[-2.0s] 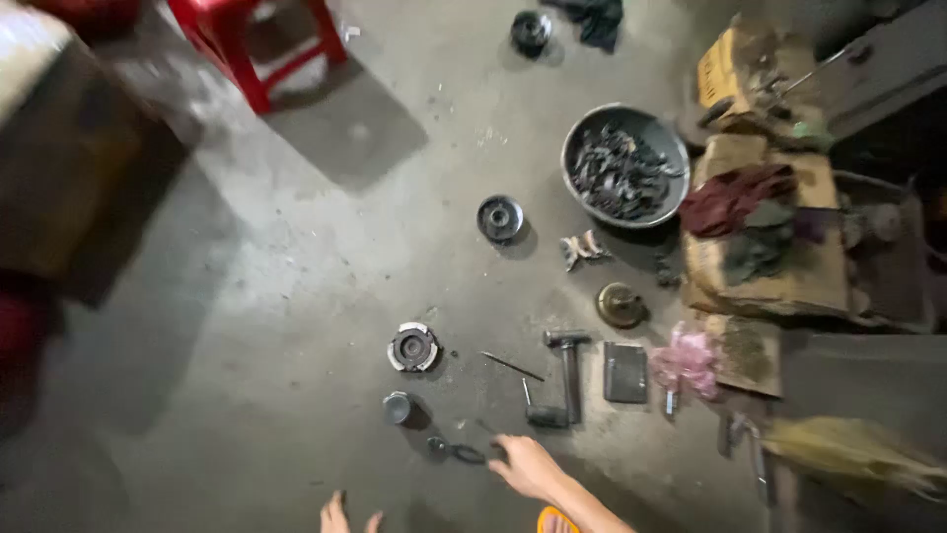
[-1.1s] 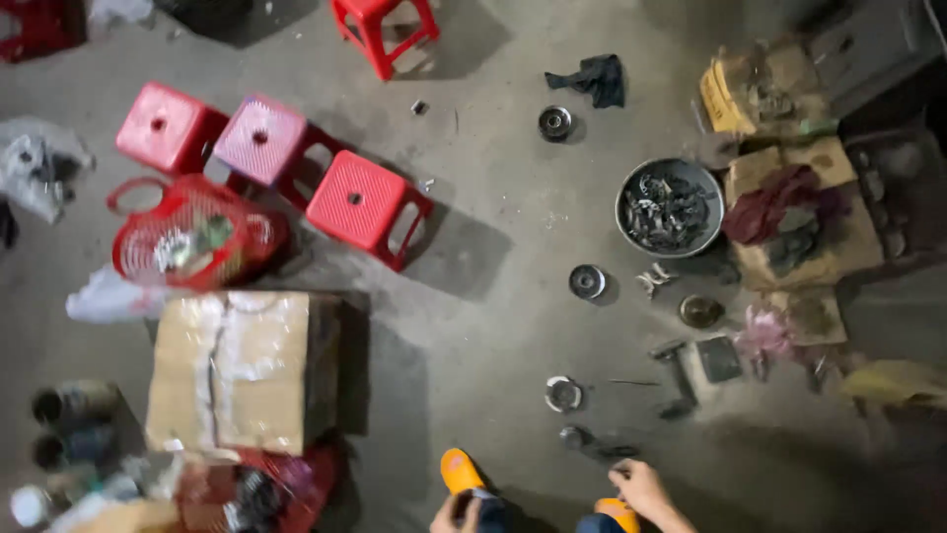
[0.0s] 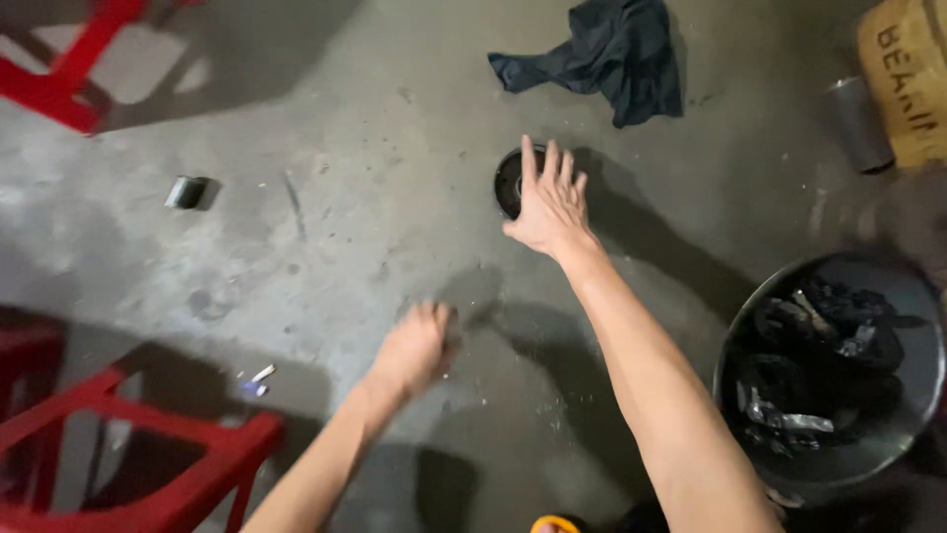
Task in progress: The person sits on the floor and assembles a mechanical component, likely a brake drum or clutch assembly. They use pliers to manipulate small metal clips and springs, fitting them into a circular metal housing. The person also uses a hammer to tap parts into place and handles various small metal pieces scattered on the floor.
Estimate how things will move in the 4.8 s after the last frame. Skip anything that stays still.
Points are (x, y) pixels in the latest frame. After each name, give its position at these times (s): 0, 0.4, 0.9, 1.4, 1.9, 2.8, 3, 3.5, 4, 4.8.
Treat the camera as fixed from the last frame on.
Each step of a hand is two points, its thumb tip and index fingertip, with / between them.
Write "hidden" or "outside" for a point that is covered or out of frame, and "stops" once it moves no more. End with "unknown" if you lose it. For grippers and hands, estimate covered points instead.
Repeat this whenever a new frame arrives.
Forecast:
dark metal clutch drum: (524, 181) (569, 215) (597, 255) (597, 255) (597, 255) hidden hidden hidden hidden hidden
dark clutch assembly base plate: hidden (492, 182) (446, 342) outside outside outside outside outside outside outside
left hand: (458, 344)/(446, 320) (508, 211)/(473, 139) (479, 388)/(413, 286) outside outside outside outside outside outside outside
right hand: (507, 229)/(531, 138) (553, 259)/(597, 169) (523, 354)/(532, 339) outside outside outside outside outside outside outside

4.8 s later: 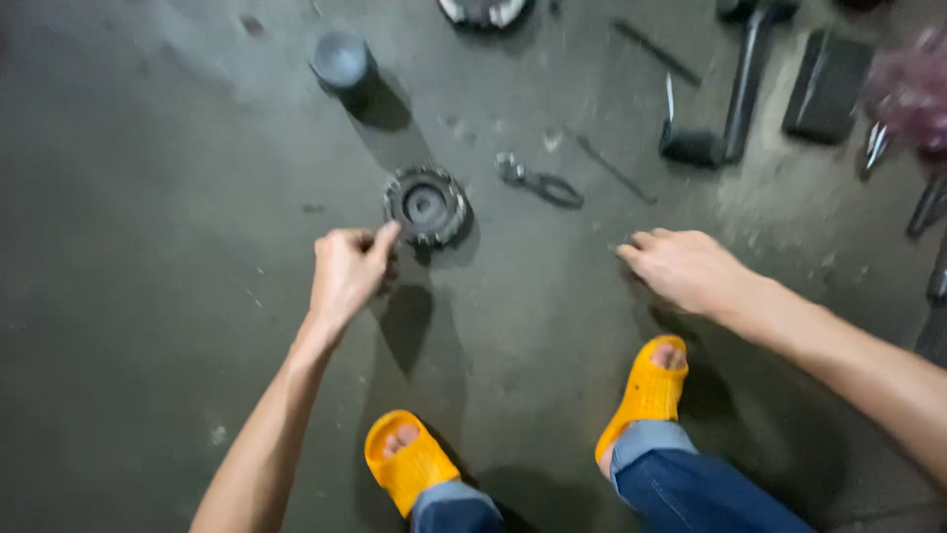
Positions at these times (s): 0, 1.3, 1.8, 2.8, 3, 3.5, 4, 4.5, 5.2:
dark clutch assembly base plate: (425, 206) (425, 206) (425, 206) (476, 182) (477, 180) (487, 193) (494, 190) (485, 185) (477, 193)
T-handle screwdriver with thick black grip: (690, 144) (648, 114) (647, 176) (530, 161) (529, 160) (534, 157) (531, 152) (529, 154) (588, 168)
left hand: (399, 230)/(395, 267) (478, 331)/(480, 322) (445, 247)/(405, 177) (502, 217)/(444, 173) (504, 216)/(446, 172) (482, 168)/(467, 158) (487, 167)/(476, 167) (471, 157)/(470, 159) (445, 123)/(448, 119)
right hand: (641, 276)/(640, 262) (634, 154)/(640, 103) (650, 198)/(631, 161) (508, 165)/(496, 151) (508, 163)/(497, 150) (535, 167)/(500, 155) (544, 159)/(510, 155) (501, 160)/(502, 159) (576, 176)/(576, 168)

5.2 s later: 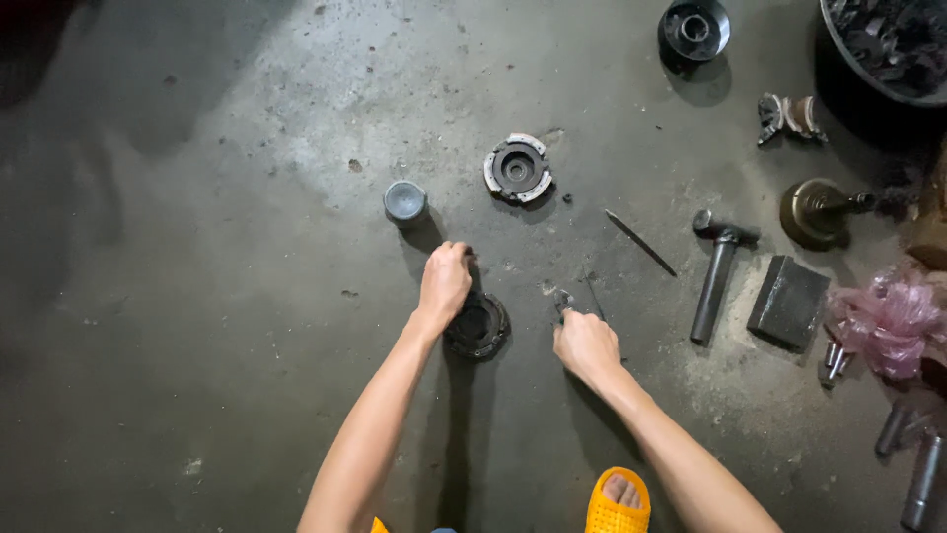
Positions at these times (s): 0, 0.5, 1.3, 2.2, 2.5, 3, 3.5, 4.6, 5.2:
dark clutch assembly base plate: (475, 324) (489, 314) (474, 334) (465, 330) (464, 335) (478, 326) (487, 313) (494, 324) (502, 322)
clutch assembly with silver shoes: (518, 167) (518, 167) (560, 98) (619, 62) stops
T-handle screwdriver with thick black grip: (573, 327) (566, 335) (567, 360) (567, 360) (567, 360) (565, 359) (537, 318) (542, 312) (535, 305)
small black rubber dampers: (567, 198) (567, 198) hidden (639, 110) (667, 75) (663, 88) stops
left hand: (464, 262)/(467, 259) (500, 347)/(473, 280) (454, 339)/(456, 302) (443, 332)/(447, 297) (439, 335)/(447, 304) (456, 350)/(460, 291) (487, 350)/(465, 289) (492, 304)/(485, 291) (498, 304)/(493, 297)
right hand: (561, 332)/(564, 323) (553, 327)/(561, 319) (525, 87)/(565, 82) (629, 116)/(631, 119) (657, 82)/(673, 64) (556, 378)/(547, 333) (522, 323)/(520, 299) (532, 316)/(517, 305) (521, 310)/(520, 306)

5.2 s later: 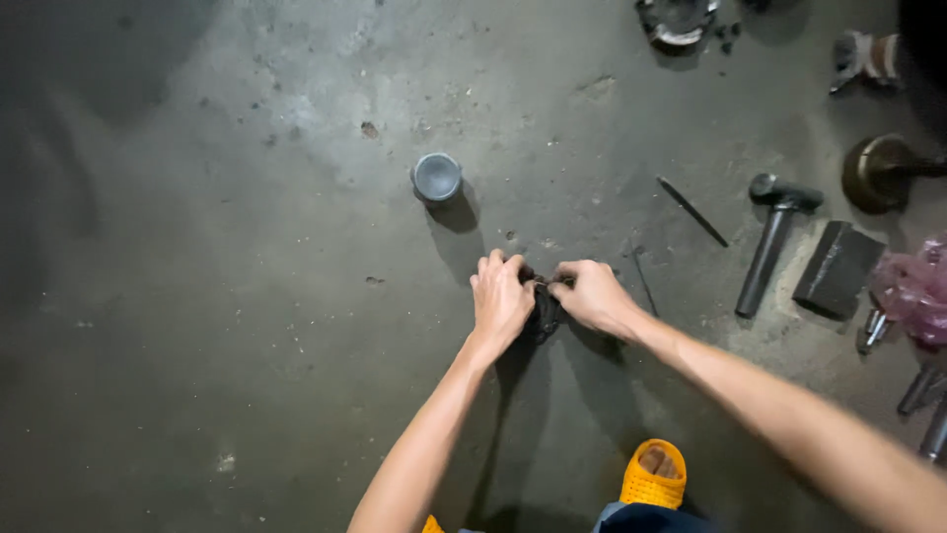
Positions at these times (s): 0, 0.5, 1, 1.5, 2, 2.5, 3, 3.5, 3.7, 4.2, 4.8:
dark clutch assembly base plate: (537, 306) (529, 302) (524, 310) (533, 291) (530, 290) (536, 295) (537, 300) (538, 297) (534, 295) (515, 302) (519, 292)
T-handle screwdriver with thick black grip: (568, 284) (611, 309) (609, 307) (598, 302) (581, 295) (577, 286) (577, 278) (597, 276) (650, 245) (659, 237) (659, 237)
metal hammer: (771, 238) (771, 238) (771, 238) (771, 238) (771, 238) (771, 238) (771, 238) (771, 238) (771, 238) (739, 226) (594, 309)
left hand: (531, 287)/(525, 280) (519, 280)/(523, 278) (489, 256)/(496, 240) (540, 326)/(509, 264) (538, 327)/(508, 266) (530, 277)/(515, 250) (533, 276)/(523, 269) (530, 269)/(528, 270) (524, 274)/(527, 273) (481, 237)/(484, 234) (535, 324)/(507, 253)
right hand: (556, 292)/(554, 287) (604, 317)/(595, 306) (598, 313)/(596, 306) (580, 296)/(574, 281) (558, 285)/(552, 274) (563, 286)/(548, 269) (572, 284)/(555, 274) (570, 276)/(571, 272) (622, 229)/(636, 214) (707, 238)/(768, 225) (596, 357)/(600, 324)

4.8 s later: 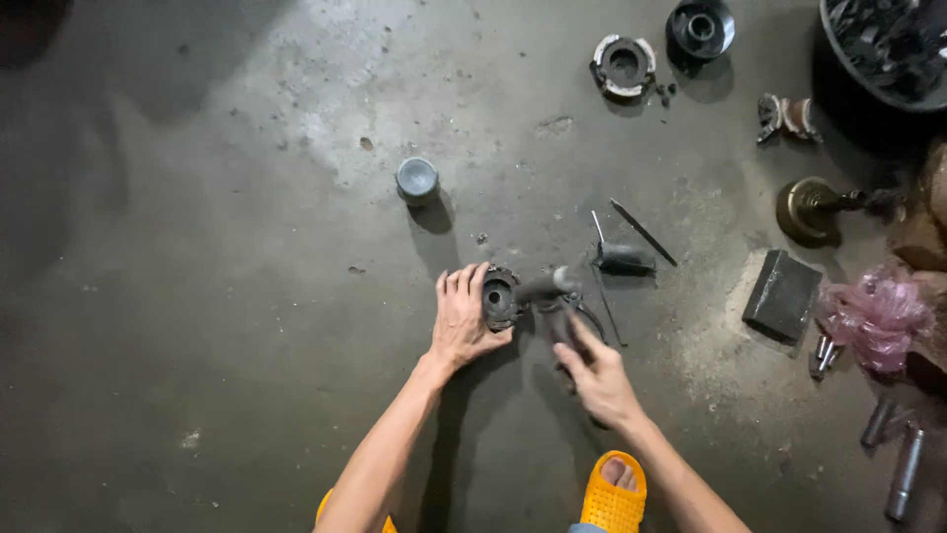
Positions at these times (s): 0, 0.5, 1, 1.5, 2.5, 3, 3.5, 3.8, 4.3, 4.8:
metal hammer: (556, 308) (524, 313) (564, 299) (564, 306) (502, 319) (697, 239) (691, 253) stops
flat metal retaining ring: hidden hidden (486, 288) (487, 227) (480, 223) stops
curved dark clutch shoe: hidden hidden hidden hidden hidden hidden hidden (529, 301) (542, 273) (548, 278)
left hand: (509, 329)/(486, 259) (504, 331)/(477, 264) (468, 282)/(460, 274) (457, 229)/(453, 219) (495, 334)/(475, 262) (476, 305)/(451, 260) (484, 291)/(487, 279) (490, 311)/(490, 289) (479, 302)/(468, 295) (484, 296)/(484, 284)
right hand: (557, 354)/(564, 327) (531, 349)/(530, 307) (562, 331)/(569, 303) (562, 336)/(569, 303) (512, 356)/(509, 315) (681, 263)/(706, 236) (537, 305)/(538, 275) (509, 318)/(507, 298) (529, 268)/(542, 252) (515, 297)/(512, 287)

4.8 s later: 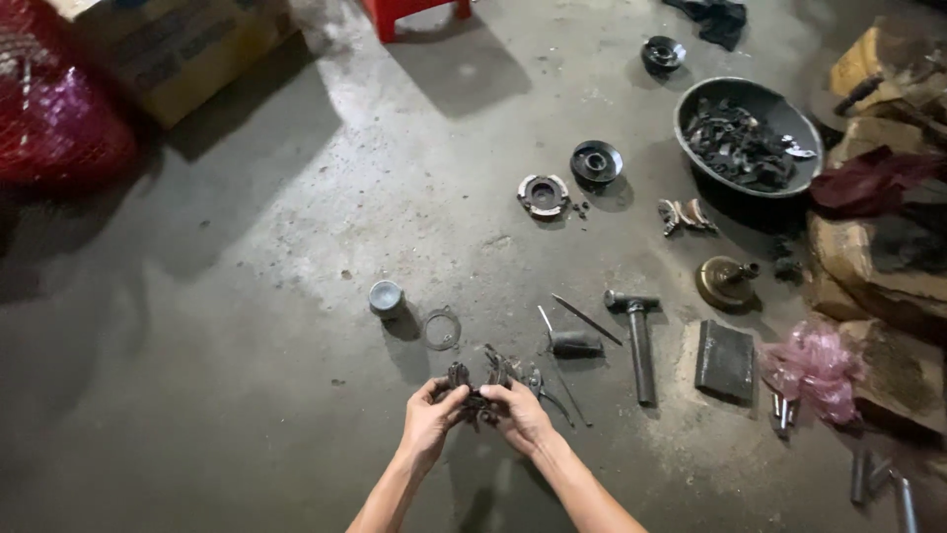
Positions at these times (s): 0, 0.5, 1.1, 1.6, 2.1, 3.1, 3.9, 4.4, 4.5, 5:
dark clutch assembly base plate: (473, 400) (462, 392) (468, 401) (454, 391) stops
thin metal rod: (573, 394) (573, 394) (573, 394) (553, 379) (531, 362) (478, 395) (491, 373) (471, 403) (469, 423) (550, 344)
curved dark clutch shoe: (457, 381) (443, 389) (392, 391) (392, 391) (392, 391) (392, 391) (423, 376) (438, 410) (446, 427) (413, 403)
curved dark clutch shoe: hidden hidden (481, 392) (432, 386) (437, 388) (454, 441) (446, 443) stops
left hand: (459, 392)/(460, 383) (447, 395)/(443, 392) (457, 411)/(469, 383) (427, 394)/(429, 372) (434, 396)/(437, 370) (457, 461)/(452, 446) (427, 380)/(426, 359) (450, 431)/(448, 398) (457, 449)/(456, 425) (418, 406)/(413, 401)
right hand: (488, 392)/(485, 384) (461, 394)/(466, 383) (478, 412)/(474, 392) (537, 360)/(541, 358) (532, 377)/(530, 362) (477, 406)/(482, 404) (463, 382)/(459, 376) (451, 429)/(464, 413) (453, 454)/(469, 443) (519, 340)/(513, 344)

